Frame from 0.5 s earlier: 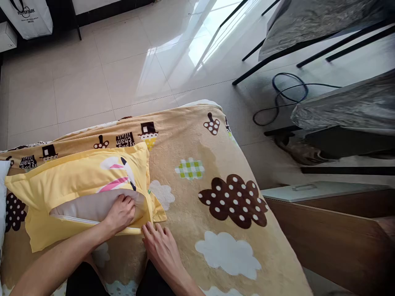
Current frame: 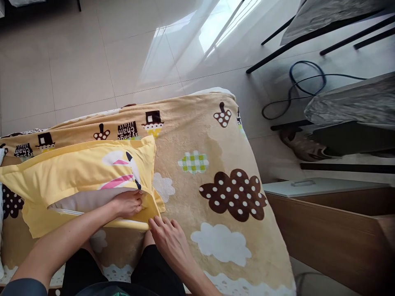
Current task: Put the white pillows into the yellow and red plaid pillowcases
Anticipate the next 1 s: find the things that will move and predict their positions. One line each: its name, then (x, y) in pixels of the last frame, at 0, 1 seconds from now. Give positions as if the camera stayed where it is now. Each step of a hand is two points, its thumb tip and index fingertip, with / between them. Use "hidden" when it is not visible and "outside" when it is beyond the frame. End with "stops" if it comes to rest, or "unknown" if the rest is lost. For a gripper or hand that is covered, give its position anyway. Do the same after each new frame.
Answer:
left hand: (140, 211)/(136, 209) (139, 205)/(142, 202)
right hand: (155, 226)/(153, 230) (158, 217)/(160, 225)

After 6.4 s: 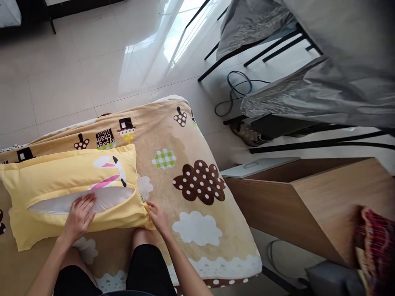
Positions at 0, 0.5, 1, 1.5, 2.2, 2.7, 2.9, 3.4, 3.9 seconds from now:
yellow bunny-print pillowcase: (75, 191) (74, 187) (75, 189) (78, 185) (82, 178) stops
white pillow: (75, 201) (72, 200) (73, 200) (76, 197) (76, 189) stops
left hand: (92, 212)/(97, 198) (120, 205)/(124, 195) (122, 205)/(126, 196) (113, 198)/(120, 197) (120, 173)/(123, 161) (120, 178)/(124, 172) (119, 179)/(122, 176) (124, 162)/(124, 152) (121, 170)/(126, 165)
right hand: (146, 203)/(144, 207) (130, 185)/(128, 191) (129, 173)/(125, 176) (133, 183)/(132, 169) (135, 154)/(129, 148) (138, 157)/(132, 150) (137, 155)/(132, 148) stops

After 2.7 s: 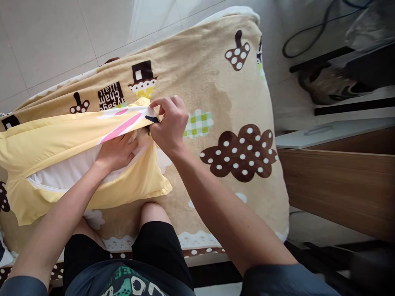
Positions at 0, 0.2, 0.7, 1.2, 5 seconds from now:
yellow bunny-print pillowcase: (79, 158) (78, 158) (78, 157) (78, 157) (123, 171)
white pillow: (74, 170) (74, 170) (72, 168) (73, 168) (130, 180)
left hand: (129, 151)/(135, 143) (128, 153)/(132, 148) (135, 129)/(135, 115) (131, 140)/(137, 133) (52, 194)/(58, 194)
right hand: (156, 121)/(149, 110) (156, 117)/(148, 107) (153, 113)/(147, 107) (156, 113)/(147, 108) (204, 94)/(200, 108)

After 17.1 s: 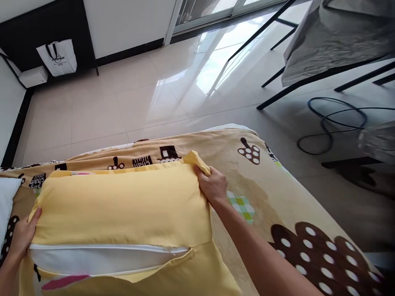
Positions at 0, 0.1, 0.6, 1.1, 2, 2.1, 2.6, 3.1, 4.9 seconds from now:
yellow bunny-print pillowcase: (123, 230) (124, 232) (123, 229) (122, 232) (123, 238) (122, 238) (122, 238) (123, 235) (123, 225)
white pillow: (111, 259) (112, 255) (113, 248) (111, 235) (109, 250) (110, 240) (110, 242) (118, 237) hidden
left hand: (40, 211)/(39, 219) (50, 215)/(48, 211) (59, 210)/(58, 204) (41, 246)/(46, 253) (62, 261)/(70, 262) (66, 252)/(73, 254) (78, 263)/(87, 257) (83, 237)/(82, 244) unknown
right hand: (195, 164)/(195, 171) (175, 173)/(179, 168) (161, 191)/(160, 180) (192, 231)/(194, 243) (156, 262)/(156, 266) (155, 253)/(153, 255) (158, 237)/(152, 238) (151, 236)/(152, 241) (285, 257)/(298, 276)

